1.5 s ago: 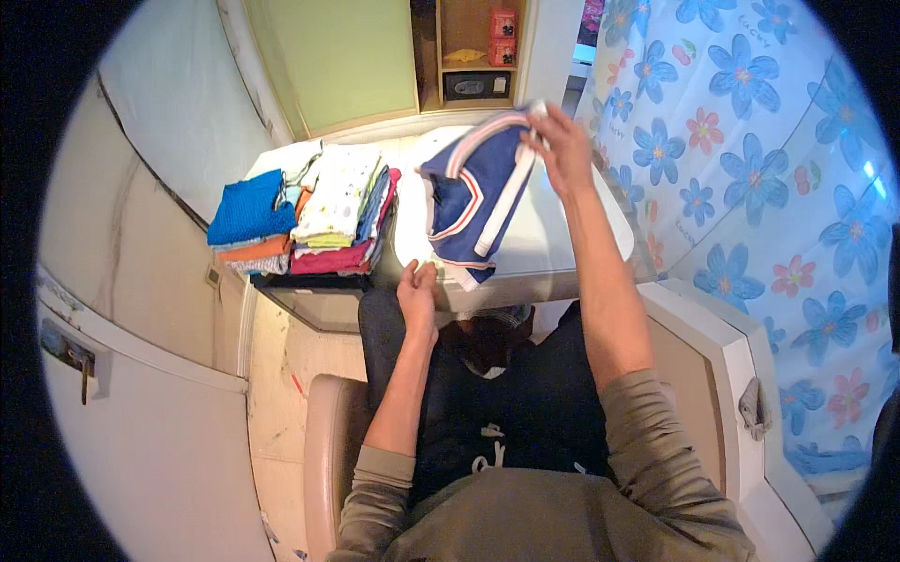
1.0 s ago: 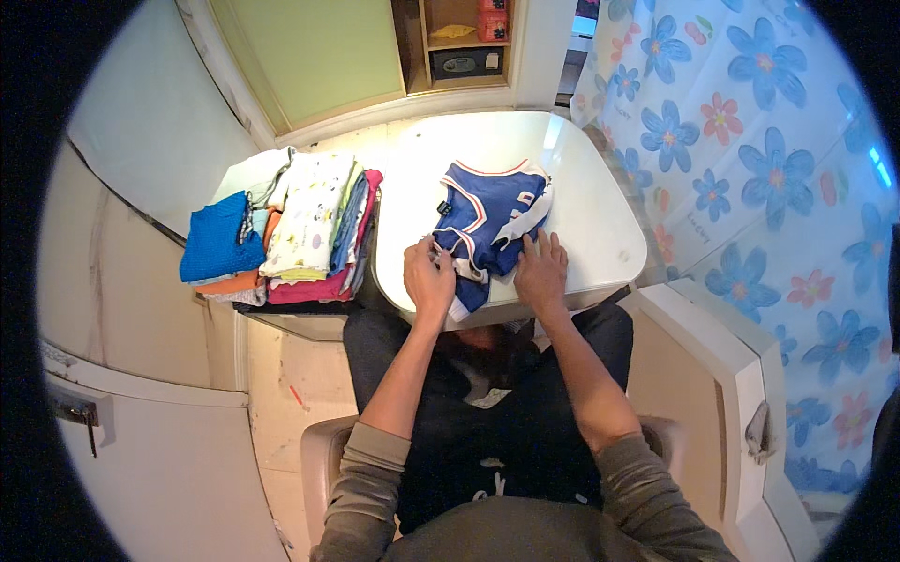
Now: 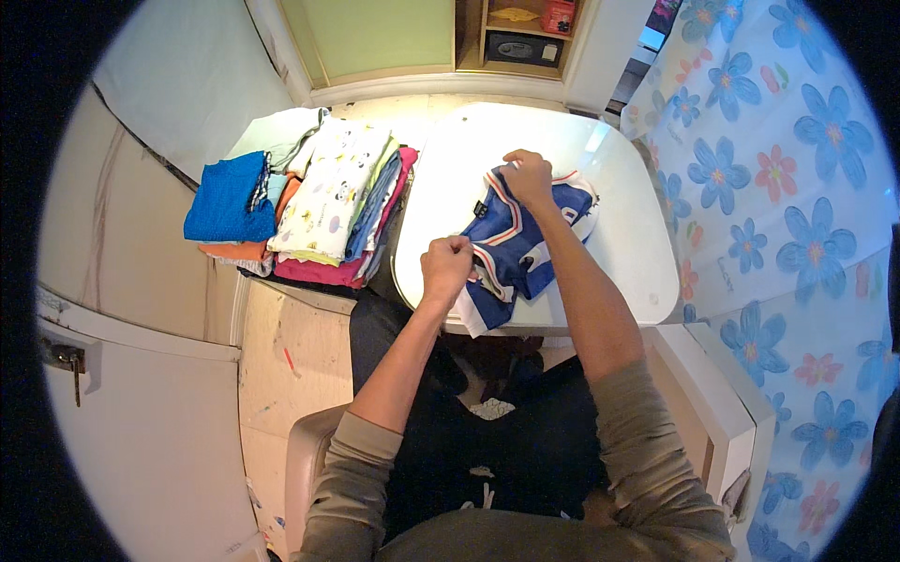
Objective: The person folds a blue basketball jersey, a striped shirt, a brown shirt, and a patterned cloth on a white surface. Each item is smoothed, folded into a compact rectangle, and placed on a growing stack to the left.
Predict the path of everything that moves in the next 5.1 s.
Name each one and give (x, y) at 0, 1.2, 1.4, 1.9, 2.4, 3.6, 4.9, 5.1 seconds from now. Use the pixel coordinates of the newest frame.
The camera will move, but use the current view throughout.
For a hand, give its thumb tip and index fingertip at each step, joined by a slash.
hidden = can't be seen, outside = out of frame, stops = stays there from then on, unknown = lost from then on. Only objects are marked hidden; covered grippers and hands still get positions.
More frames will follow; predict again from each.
blue basketball jersey: (520, 239) (560, 287) (558, 243) (536, 246) (545, 235) stops
left hand: (469, 242)/(470, 243) (406, 109)/(353, 70) (461, 107)/(437, 78) (489, 149)/(478, 128) (489, 185)/(485, 167) (461, 191)/(457, 178) (484, 152)/(486, 144) (478, 163)/(475, 149)
right hand: (505, 168)/(505, 157) (712, 153)/(767, 133) (660, 140)/(697, 116) (581, 162)/(590, 141) (610, 161)/(619, 148) (497, 322)/(504, 314) (470, 358)/(465, 365) (444, 368)/(437, 372)

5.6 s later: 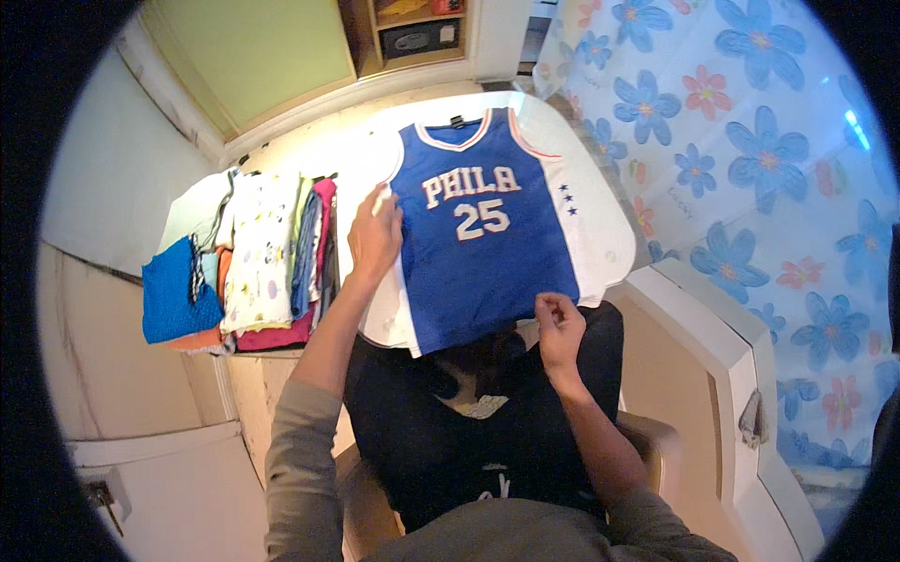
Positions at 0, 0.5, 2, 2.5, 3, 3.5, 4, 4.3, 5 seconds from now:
left hand: (396, 214)/(391, 199) (430, 286)/(420, 276) (463, 359)/(457, 344) (435, 349)/(441, 346) (393, 336)/(393, 334) (372, 214)/(360, 212) (373, 210)/(364, 207) (380, 206)/(370, 206) (430, 231)/(407, 214)
right hand: (535, 301)/(537, 297) (502, 216)/(505, 203) (384, 175)/(390, 172) (381, 169)/(387, 167) (519, 169)/(519, 164) (568, 195)/(569, 196) (576, 195)/(579, 194) (574, 183)/(576, 178) (549, 149)/(552, 148)

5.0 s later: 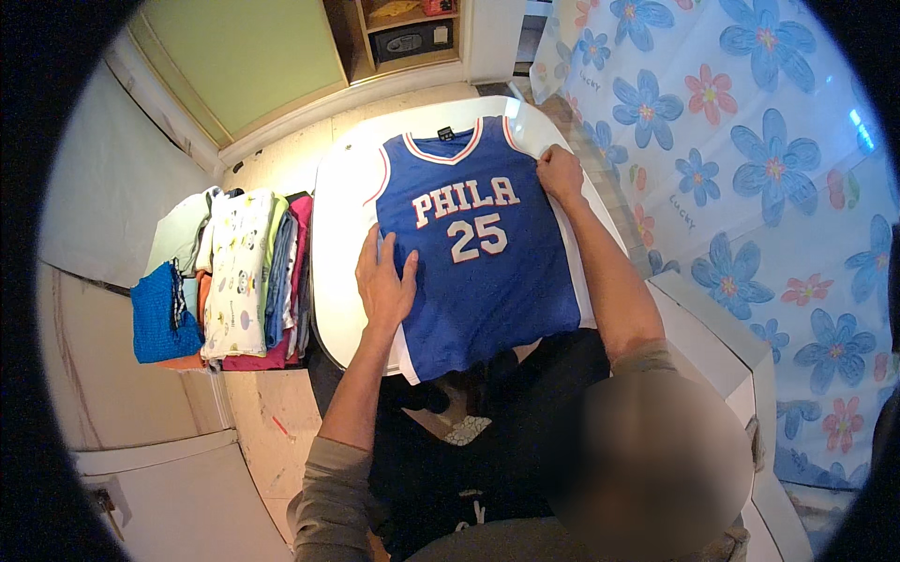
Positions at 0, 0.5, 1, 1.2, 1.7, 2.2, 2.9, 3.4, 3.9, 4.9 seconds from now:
left hand: (412, 253)/(388, 234) (422, 257)/(404, 239) (422, 252)/(403, 232) (421, 251)/(403, 230) (420, 252)/(403, 231) (420, 248)/(402, 228) (421, 251)/(404, 232) (419, 250)/(404, 232) (420, 251)/(406, 231) (447, 280)/(438, 255)
right hand: (542, 159)/(546, 158) (548, 162)/(554, 152) (555, 228)/(560, 228) (564, 226)/(568, 223) (579, 242)/(586, 241) (581, 270)/(578, 270) (603, 285)/(608, 283) (594, 299)/(599, 297) (606, 309)/(609, 306) (506, 227)/(522, 201)

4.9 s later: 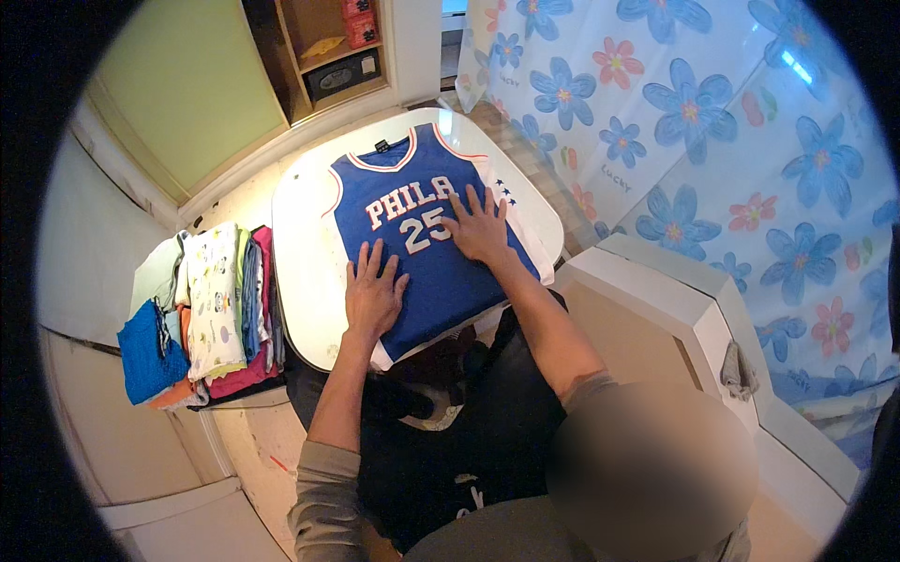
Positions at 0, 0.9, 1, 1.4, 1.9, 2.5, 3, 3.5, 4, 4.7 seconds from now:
blue basketball jersey: (430, 236) (430, 236) (430, 236) (430, 236) (430, 236) (430, 236) (430, 236) (400, 246) (398, 238) (394, 239)
left hand: (402, 275)/(391, 255) (407, 304)/(394, 286) (398, 306)/(385, 286) (369, 303)/(356, 284) (372, 322)/(358, 303) (368, 316)/(353, 298) (376, 364)/(367, 351) (349, 360)/(351, 344) (333, 344)/(325, 332) (321, 341)/(310, 331)
right hand: (447, 220)/(459, 195) (328, 238)/(323, 217) (322, 235)/(318, 214) (307, 223)/(306, 202) (326, 240)/(327, 208) (466, 241)/(482, 213) (501, 302)/(490, 268) (519, 281)/(507, 267) (514, 289)/(502, 271) (516, 289)/(506, 278)

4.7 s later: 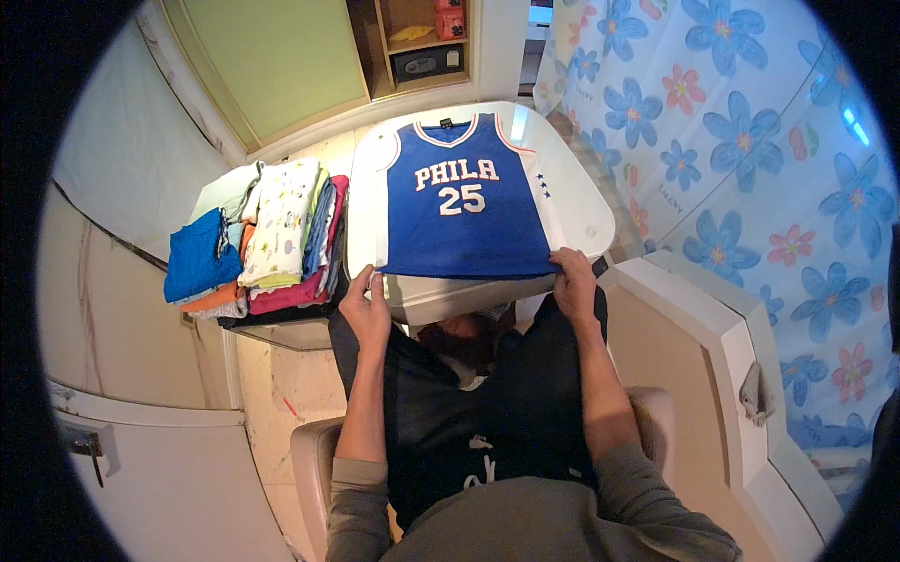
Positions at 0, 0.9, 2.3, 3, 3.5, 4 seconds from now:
blue basketball jersey: (463, 201) (463, 212) (461, 200) (461, 200) (463, 205) (481, 221)
left hand: (376, 275)/(367, 265) (350, 229)/(340, 222) (434, 203)/(423, 185) (435, 225)/(421, 208) (395, 244)/(378, 232) (415, 268)/(394, 254)
right hand: (563, 271)/(556, 257) (586, 216)/(581, 207) (465, 187)/(474, 161) (521, 214)/(538, 196) (545, 214)/(558, 213) (557, 206)/(562, 204)

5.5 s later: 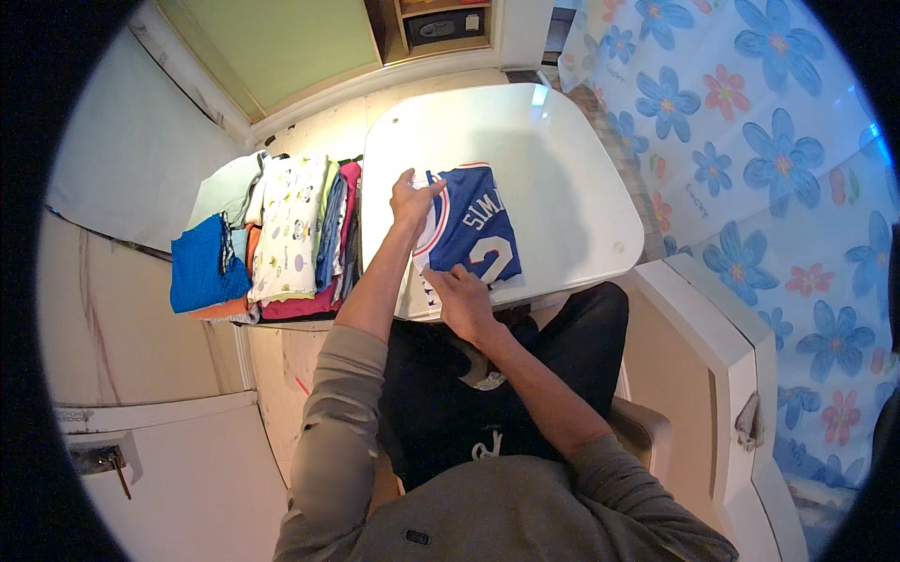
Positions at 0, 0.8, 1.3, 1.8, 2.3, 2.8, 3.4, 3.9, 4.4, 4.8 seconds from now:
blue basketball jersey: (467, 232) (463, 230) (462, 230) (462, 230) (466, 230) (459, 229) (459, 229) (464, 226) (474, 249) (483, 264)
left hand: (440, 185)/(414, 173) (464, 245)/(455, 225) (463, 245)/(455, 226) (460, 243)/(452, 226) (462, 244)/(453, 226) (518, 284)/(511, 258) (514, 279)/(512, 259) (452, 273)/(423, 254) (455, 289)/(452, 293) (441, 275)/(451, 267)
right hand: (443, 296)/(428, 272) (512, 273)/(520, 250) (505, 267)/(517, 249) (503, 273)/(517, 244) (526, 274)/(529, 256) (490, 246)/(482, 229) (462, 201)/(460, 172) (503, 251)/(524, 224) (508, 257)/(503, 250) (518, 246)/(508, 233)

